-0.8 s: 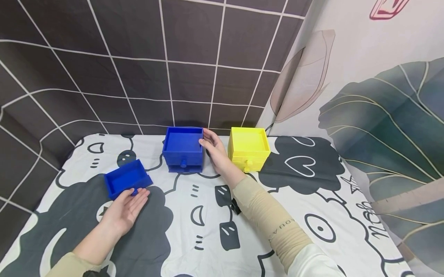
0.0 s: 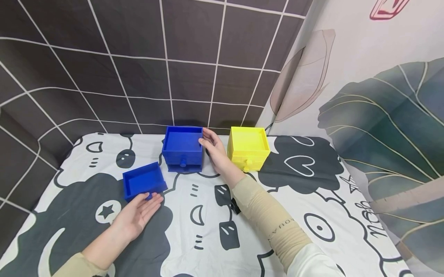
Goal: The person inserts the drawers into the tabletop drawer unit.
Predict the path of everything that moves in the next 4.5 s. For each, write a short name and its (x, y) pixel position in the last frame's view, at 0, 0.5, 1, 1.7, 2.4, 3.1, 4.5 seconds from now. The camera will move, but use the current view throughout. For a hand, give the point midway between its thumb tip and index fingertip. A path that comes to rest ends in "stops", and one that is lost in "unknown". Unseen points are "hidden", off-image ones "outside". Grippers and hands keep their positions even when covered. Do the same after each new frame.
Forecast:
small blue plastic drawer: (144, 182) (155, 185) (163, 186) (178, 185) (182, 181) (182, 175) (184, 166)
left hand: (153, 194) (161, 198) (170, 201) (185, 200) (189, 193) (188, 184) (190, 170)

